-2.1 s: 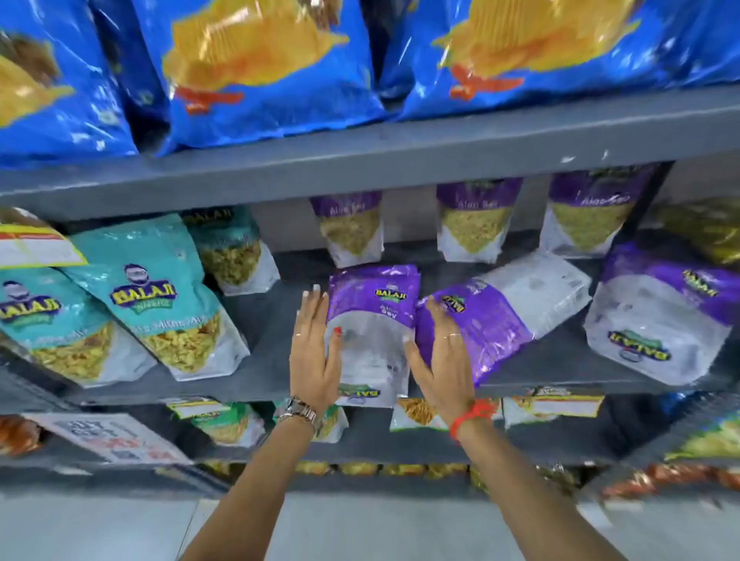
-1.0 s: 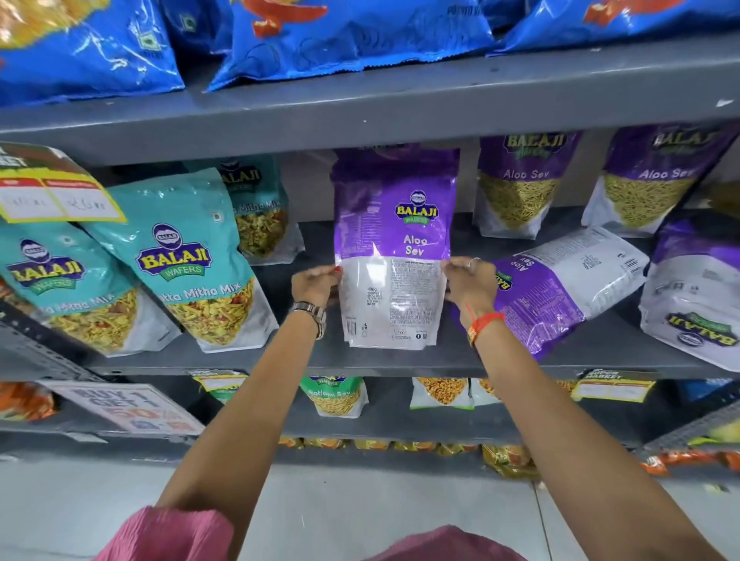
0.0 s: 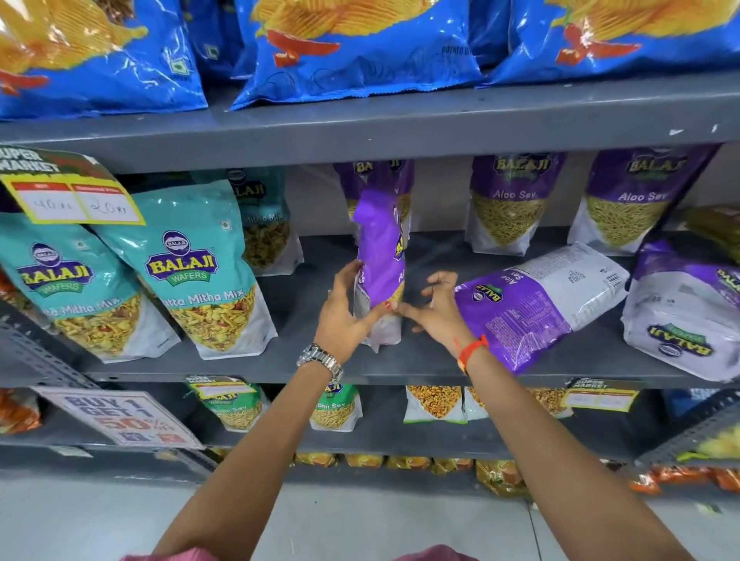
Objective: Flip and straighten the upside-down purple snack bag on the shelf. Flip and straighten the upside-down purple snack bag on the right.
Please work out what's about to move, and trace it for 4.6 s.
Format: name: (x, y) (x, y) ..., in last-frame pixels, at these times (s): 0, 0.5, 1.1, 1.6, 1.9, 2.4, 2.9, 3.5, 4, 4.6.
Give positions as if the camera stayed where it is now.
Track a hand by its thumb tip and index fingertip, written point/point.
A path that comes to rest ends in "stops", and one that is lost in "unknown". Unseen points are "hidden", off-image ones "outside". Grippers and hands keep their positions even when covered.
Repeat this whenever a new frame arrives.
purple Aloo Sev snack bag: (380, 266) (351, 250) (356, 272) stops
purple Aloo Sev snack bag: (541, 301) (541, 301) (541, 301) (541, 301) (531, 309) (540, 308) (531, 250) (540, 245) (544, 255) (504, 249)
left hand: (394, 304)/(362, 264) (324, 271)/(319, 281) (315, 298)/(330, 302) (332, 343)/(322, 339) (509, 355)/(519, 373) (516, 365)/(525, 364) (461, 269)/(474, 265) (484, 235)/(463, 216) (578, 288)/(529, 236) (467, 252)/(448, 262)
right hand: (390, 303)/(426, 281) (397, 255)/(425, 244) (392, 286)/(395, 285) (448, 267)/(448, 262) (488, 279)/(474, 274) (495, 270)/(490, 271) (544, 218)/(529, 213) (591, 244)/(583, 235) (529, 297)/(547, 277) (553, 238)/(535, 240)

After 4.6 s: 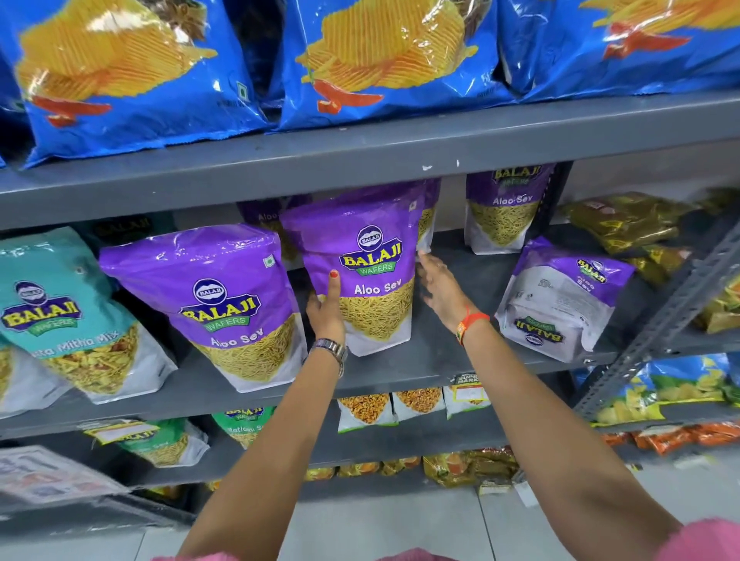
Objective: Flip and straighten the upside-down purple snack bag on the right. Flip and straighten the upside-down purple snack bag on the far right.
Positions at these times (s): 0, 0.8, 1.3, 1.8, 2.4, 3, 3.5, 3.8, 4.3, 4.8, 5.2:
purple Aloo Sev snack bag: (364, 266) (370, 292) stops
purple Aloo Sev snack bag: (561, 298) (561, 298) (552, 295) (541, 302) (535, 257) (512, 251) (508, 257) (506, 260) (485, 249) (494, 251) (501, 265)
left hand: (337, 271)/(328, 279) (337, 309)/(312, 306) (504, 324)/(499, 292) (520, 279)/(526, 289) (488, 274)/(494, 272) (460, 290)/(468, 281) (548, 293)/(520, 269) (496, 278)/(511, 274) (457, 261)/(446, 256) (460, 263)/(460, 266) (473, 291)/(465, 288)
right hand: (414, 250)/(402, 252) (419, 295)/(408, 302) (587, 304)/(584, 290) (610, 317)/(610, 326) (607, 309)/(597, 294) (579, 300)/(570, 289) (522, 321)/(541, 311) (529, 296)/(544, 290) (540, 252)/(528, 253) (542, 261)/(537, 270) (550, 279)/(535, 285)

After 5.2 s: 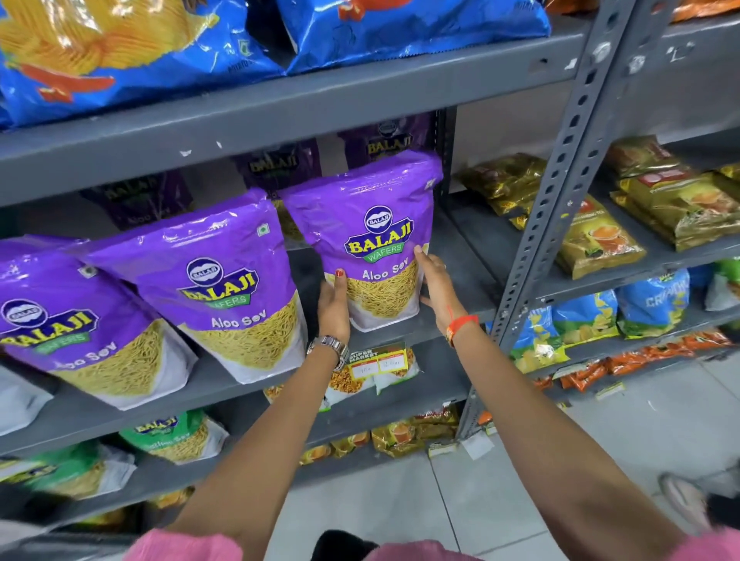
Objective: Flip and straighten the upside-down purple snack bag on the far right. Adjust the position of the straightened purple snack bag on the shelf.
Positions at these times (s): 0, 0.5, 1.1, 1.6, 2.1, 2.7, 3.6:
purple Aloo Sev snack bag: (214, 289) (214, 289) (214, 289) (214, 289) (217, 290) (283, 261) (288, 266)
purple Aloo Sev snack bag: (372, 241) (370, 248) (431, 228) stops
left hand: (341, 270)/(342, 267) (351, 297)/(334, 284) (409, 276)/(387, 267) (385, 317)/(373, 299) (213, 335)/(187, 338) (277, 294)/(256, 304) (51, 359)/(50, 352)
right hand: (414, 249)/(408, 256) (411, 269)/(411, 275) (462, 259)/(456, 271) (433, 304)/(453, 295) (288, 304)/(307, 291) (338, 281)/(331, 282) (125, 341)/(170, 317)

